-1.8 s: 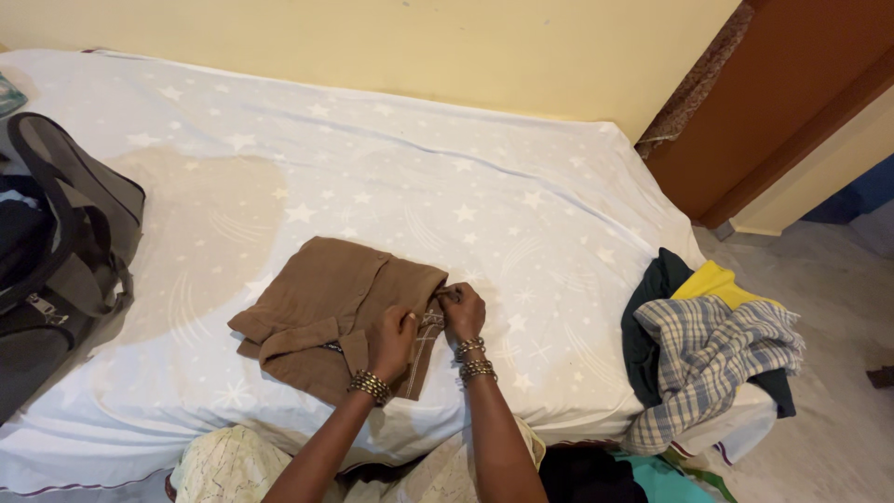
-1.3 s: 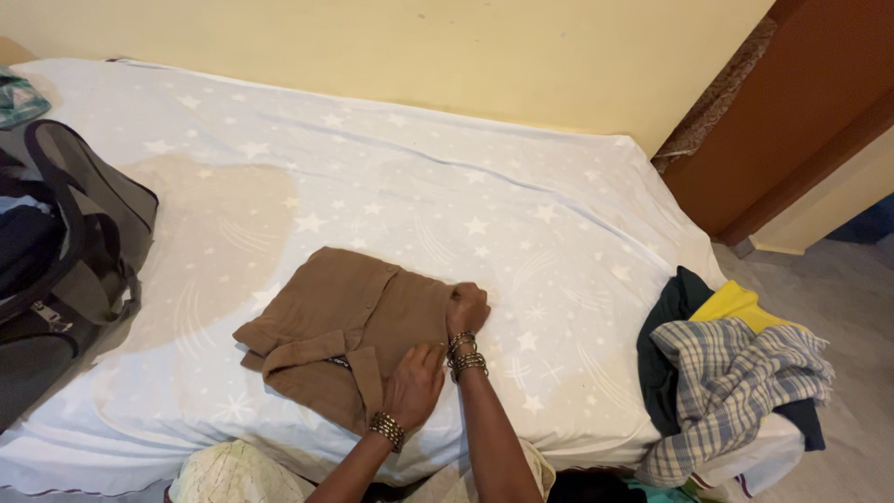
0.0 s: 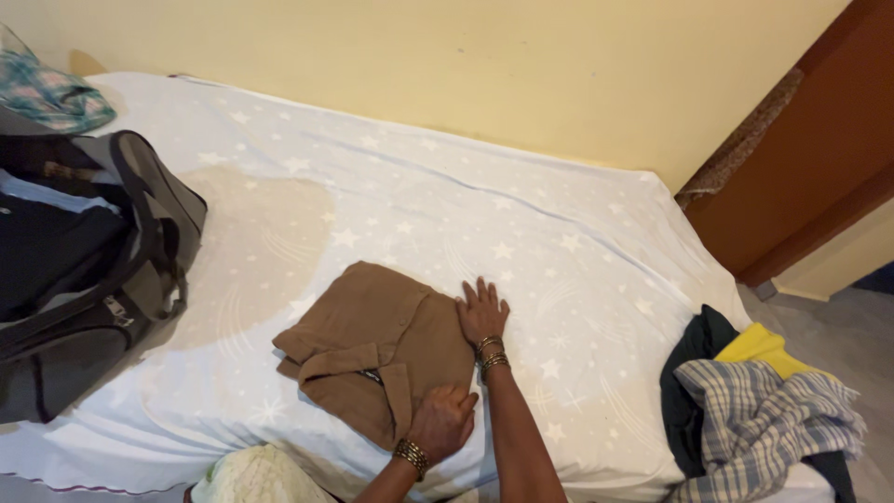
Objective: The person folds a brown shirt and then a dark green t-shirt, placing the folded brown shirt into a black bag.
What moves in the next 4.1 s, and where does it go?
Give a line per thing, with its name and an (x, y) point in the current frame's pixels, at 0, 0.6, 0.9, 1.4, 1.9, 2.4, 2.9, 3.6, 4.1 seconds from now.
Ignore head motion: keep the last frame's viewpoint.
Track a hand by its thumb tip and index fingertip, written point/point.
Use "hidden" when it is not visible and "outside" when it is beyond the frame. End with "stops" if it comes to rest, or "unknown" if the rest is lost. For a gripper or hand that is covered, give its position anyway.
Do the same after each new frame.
brown embroidered shirt: (381, 349) (382, 337) (388, 344) (414, 348) (447, 374) (445, 379) (452, 378) (454, 378) (444, 376)
left hand: (473, 417)/(474, 403) (455, 378)/(454, 377) (308, 339)/(276, 331) (346, 369)/(329, 356) (402, 447)/(392, 423) (395, 408)/(395, 395) (370, 355)/(372, 348) (360, 341)/(364, 334) (338, 339)/(346, 335)
right hand: (458, 300)/(467, 284) (471, 382)/(477, 367) (447, 395)/(472, 375) (497, 378)/(499, 363) (438, 436)/(447, 398) (425, 371)/(427, 359) (447, 371)/(448, 358) (448, 382)/(449, 370) (383, 468)/(375, 458)

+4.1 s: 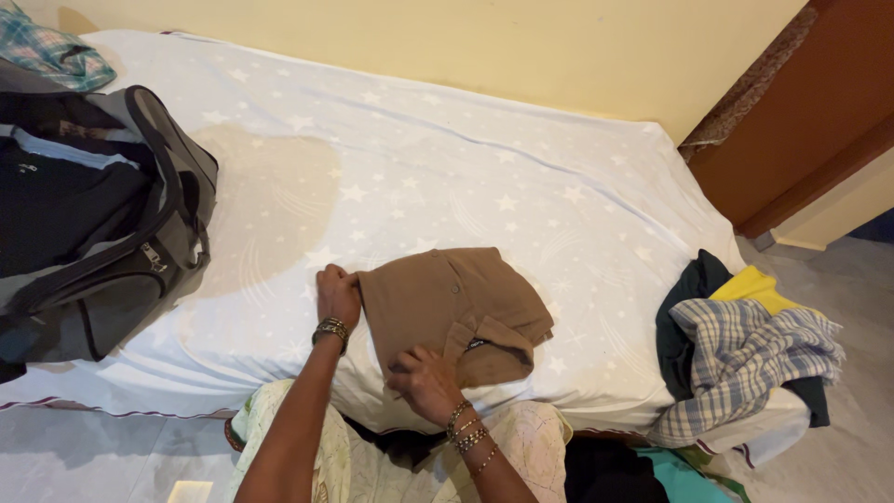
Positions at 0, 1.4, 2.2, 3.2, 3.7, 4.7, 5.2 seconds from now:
left hand: (351, 285)/(359, 283) (436, 290)/(418, 254) (421, 333)/(401, 300) (442, 378)/(432, 338) stops
right hand: (398, 393)/(391, 384) (435, 352)/(448, 310) (472, 317)/(463, 310) (456, 259)/(482, 247) (506, 251)/(498, 259) (494, 250)/(487, 242) (500, 243)/(499, 232)

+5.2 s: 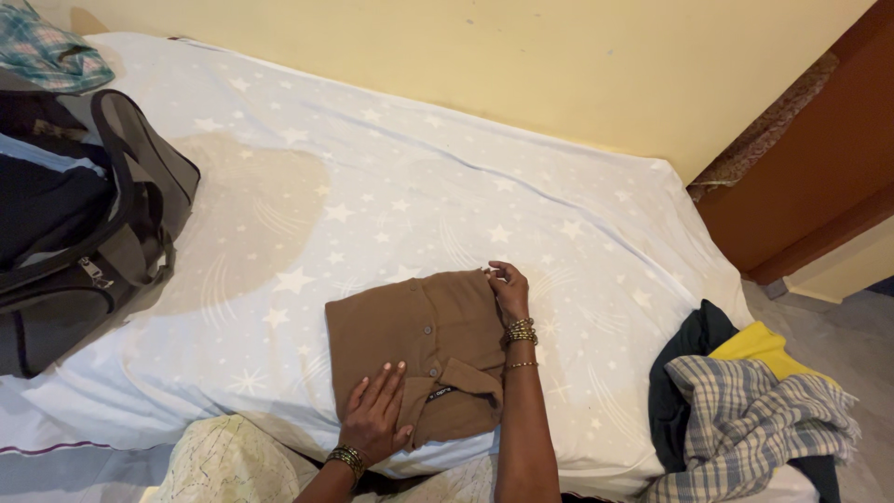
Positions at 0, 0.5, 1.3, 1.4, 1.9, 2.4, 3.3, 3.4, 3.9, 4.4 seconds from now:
left hand: (410, 424)/(403, 377) (411, 424)/(403, 378) (407, 426)/(401, 377) (408, 425)/(401, 378) (410, 427)/(403, 380) (409, 427)/(404, 381) (408, 422)/(400, 377) (407, 420)/(399, 371) (403, 349)/(403, 316) (430, 347)/(422, 304)
right hand: (489, 277)/(490, 265) (481, 290)/(471, 285) (487, 269)/(485, 265) (483, 270)/(481, 266) (494, 264)/(486, 282) (486, 280)/(492, 282) (502, 336)/(516, 322) (503, 349)/(513, 331) (475, 332)/(486, 304) (428, 339)/(447, 307)

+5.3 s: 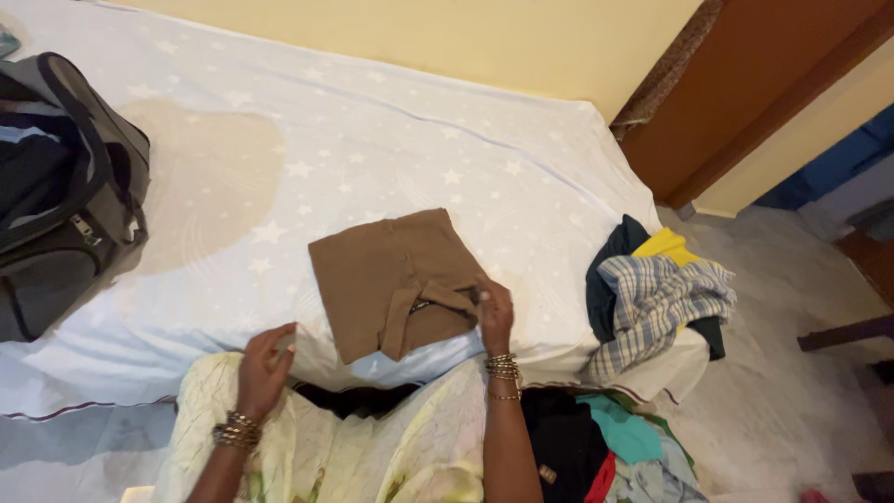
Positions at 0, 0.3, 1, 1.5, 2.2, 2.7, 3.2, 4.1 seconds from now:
brown embroidered shirt: (397, 281) (397, 288) (401, 284) (401, 284) (401, 286) (397, 261) (389, 262) (398, 269)
left hand: (296, 346)/(293, 320) (350, 393)/(360, 350) (385, 295)/(375, 268) (388, 277)/(373, 245) (375, 314)/(339, 290) (362, 283)/(349, 235) (315, 277)/(327, 243) (374, 286)/(371, 253)
right hand: (489, 291)/(484, 277) (458, 312)/(466, 298) (423, 277)/(436, 263) (399, 254)/(414, 232) (465, 267)/(480, 266) (451, 264)/(458, 230) (451, 276)/(464, 255) (422, 273)/(437, 248)

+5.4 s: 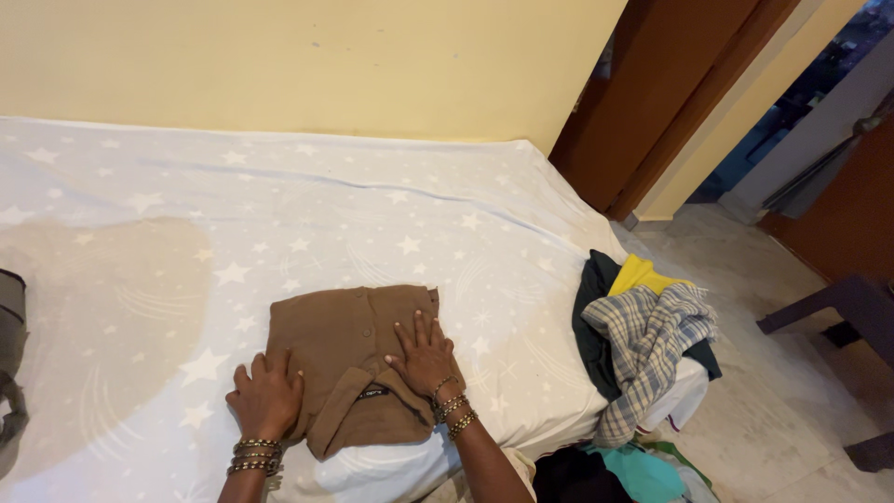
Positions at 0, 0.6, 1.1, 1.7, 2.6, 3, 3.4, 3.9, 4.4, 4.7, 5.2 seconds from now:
brown embroidered shirt: (358, 363) (358, 363) (358, 363) (355, 356) (346, 347) (337, 350) (342, 347) (344, 350) (346, 351) (346, 346) (341, 352)
left hand: (301, 376)/(287, 351) (301, 359)/(276, 331) (311, 352)/(292, 325) (296, 338)/(257, 306) (259, 351)/(274, 337) (337, 365)/(314, 333) (280, 345)/(250, 337) (290, 349)/(279, 353) (297, 344)/(285, 317) stops
right hand: (386, 358)/(399, 322) (375, 354)/(388, 317) (378, 326)/(391, 298) (414, 325)/(419, 295) (442, 331)/(434, 317) (334, 361)/(340, 320) (414, 321)/(423, 307) (410, 329)/(426, 319) (409, 324)/(422, 316) (409, 319)/(417, 315) (391, 335)/(397, 326)

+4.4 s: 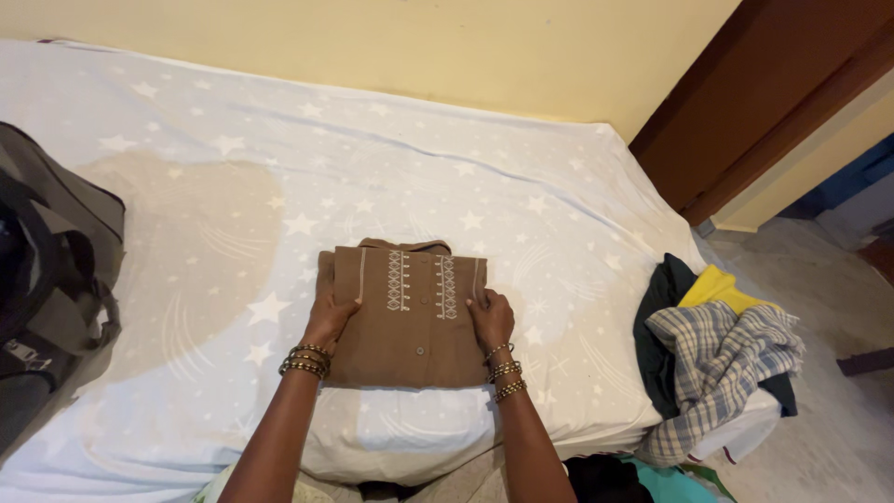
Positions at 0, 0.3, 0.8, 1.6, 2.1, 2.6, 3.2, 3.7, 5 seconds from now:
left hand: (360, 301)/(349, 274) (355, 301)/(342, 264) (355, 305)/(347, 270) (350, 302)/(341, 278) (336, 294)/(332, 274) (347, 291)/(333, 276) (333, 285)/(318, 256) (335, 325)/(299, 288) (392, 327)/(385, 291)
right hand: (468, 298)/(481, 292) (469, 294)/(478, 291) (450, 307)/(457, 299) (464, 298)/(492, 280) (447, 308)/(436, 297) (460, 296)/(493, 280) (461, 278)/(472, 270) (460, 316)/(475, 278) (415, 317)/(433, 284)

